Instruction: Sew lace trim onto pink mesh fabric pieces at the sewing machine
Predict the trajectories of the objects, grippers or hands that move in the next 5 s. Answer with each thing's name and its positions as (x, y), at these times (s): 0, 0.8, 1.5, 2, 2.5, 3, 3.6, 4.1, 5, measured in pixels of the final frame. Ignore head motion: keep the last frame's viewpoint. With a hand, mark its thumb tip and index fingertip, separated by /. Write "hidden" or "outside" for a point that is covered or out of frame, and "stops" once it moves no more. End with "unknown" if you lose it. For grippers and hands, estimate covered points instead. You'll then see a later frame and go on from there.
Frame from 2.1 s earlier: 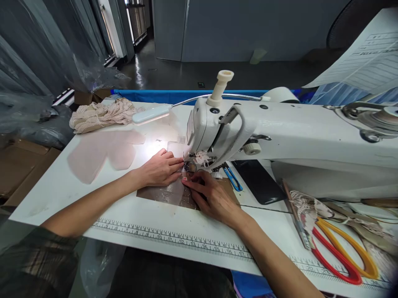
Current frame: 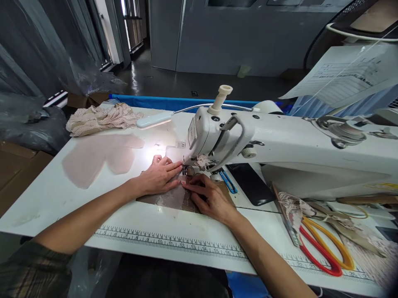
pink mesh fabric piece: (172, 195) (176, 196) (173, 173) (179, 188) (181, 193) (181, 190) (181, 191) (182, 191) (180, 186)
left hand: (181, 181)/(182, 169) (182, 186)/(182, 178) (178, 174)/(180, 164) (172, 197)/(177, 193) (173, 198)/(179, 199) (177, 195)/(176, 197) (178, 193)/(176, 195) (175, 202)/(176, 200) (175, 195)/(182, 182)
right hand: (192, 191)/(181, 186) (193, 191)/(183, 182) (205, 178)/(197, 180) (195, 180)/(190, 180) (192, 188)/(180, 185) (194, 189)/(181, 186) (195, 189)/(182, 184) (193, 191)/(182, 186) (194, 189)/(183, 181)

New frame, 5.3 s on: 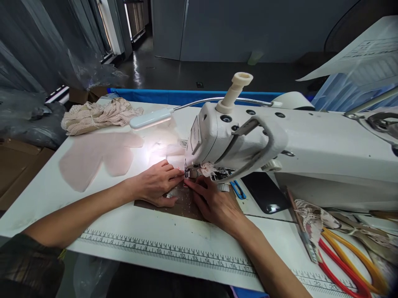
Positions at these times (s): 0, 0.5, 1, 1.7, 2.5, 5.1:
pink mesh fabric piece: (180, 187) (177, 182) (177, 179) (168, 156) (159, 134) hidden
right hand: (196, 192)/(185, 181) (208, 184)/(200, 186) (206, 183)/(202, 182) (208, 185)/(204, 180) (208, 179)/(205, 181) unknown

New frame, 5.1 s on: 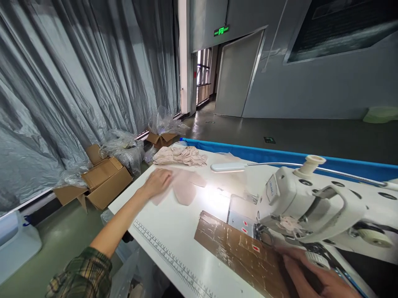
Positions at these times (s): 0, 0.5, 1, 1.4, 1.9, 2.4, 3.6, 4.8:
pink mesh fabric piece: (162, 187) (250, 296) (241, 253) (239, 250) (233, 250) (231, 249) (229, 249) (242, 263)
left hand: (171, 178)/(173, 179) (247, 287)/(239, 271) (220, 219)/(224, 205) (228, 212)/(228, 231) (225, 240)/(226, 219) (223, 242)/(223, 214) (236, 295)/(236, 297) (242, 252)/(241, 247)

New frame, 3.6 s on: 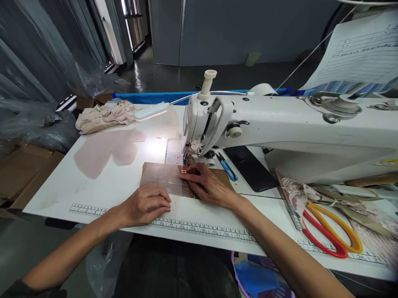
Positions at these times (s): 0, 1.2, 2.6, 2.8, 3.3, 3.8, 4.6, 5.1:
pink mesh fabric piece: (165, 180) (175, 183) (174, 181) (175, 182) (176, 183) (176, 182) (173, 160) (179, 172)
left hand: (169, 207)/(170, 208) (174, 177)/(174, 174) (181, 168)/(180, 162) (181, 168)/(180, 162) (182, 170)/(180, 170) (181, 173)/(181, 168) (176, 159)/(178, 155) (175, 177)/(173, 181)
right hand: (190, 182)/(178, 176) (191, 190)/(177, 187) (193, 181)/(181, 176) (193, 181)/(182, 176) (193, 182)/(183, 177) (192, 179)/(183, 169) (201, 168)/(194, 170) (202, 169)/(195, 171)

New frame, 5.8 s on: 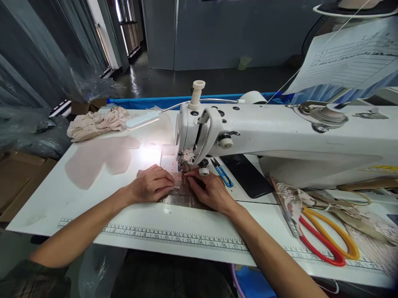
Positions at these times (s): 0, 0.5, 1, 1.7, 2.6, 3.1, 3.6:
pink mesh fabric piece: (177, 185) (178, 187) (179, 187) (177, 184) (175, 181) (172, 176) (170, 174)
left hand: (173, 186)/(176, 188) (175, 191)/(175, 192) (174, 193)/(173, 195) (171, 198)/(173, 190) (172, 190)/(174, 177) (174, 188)/(173, 174) (176, 186)/(173, 173)
right hand: (187, 180)/(181, 177) (189, 182)/(179, 175) (188, 184)/(178, 178) (187, 182)/(178, 175) (187, 182)/(178, 174) (196, 176)/(187, 175) unknown

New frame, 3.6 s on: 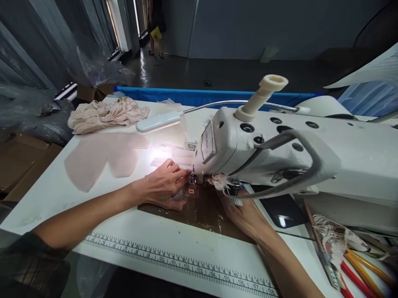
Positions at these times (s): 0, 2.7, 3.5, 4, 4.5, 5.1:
pink mesh fabric piece: (180, 184) (151, 126) hidden hidden hidden hidden
pink mesh fabric piece: hidden hidden (94, 167) (90, 163) (147, 198) (158, 198)
left hand: (186, 201)/(183, 183) (163, 129)/(163, 124) (113, 135)/(114, 132) (89, 143)/(94, 143) (153, 203)/(152, 204) (104, 174)/(110, 168)

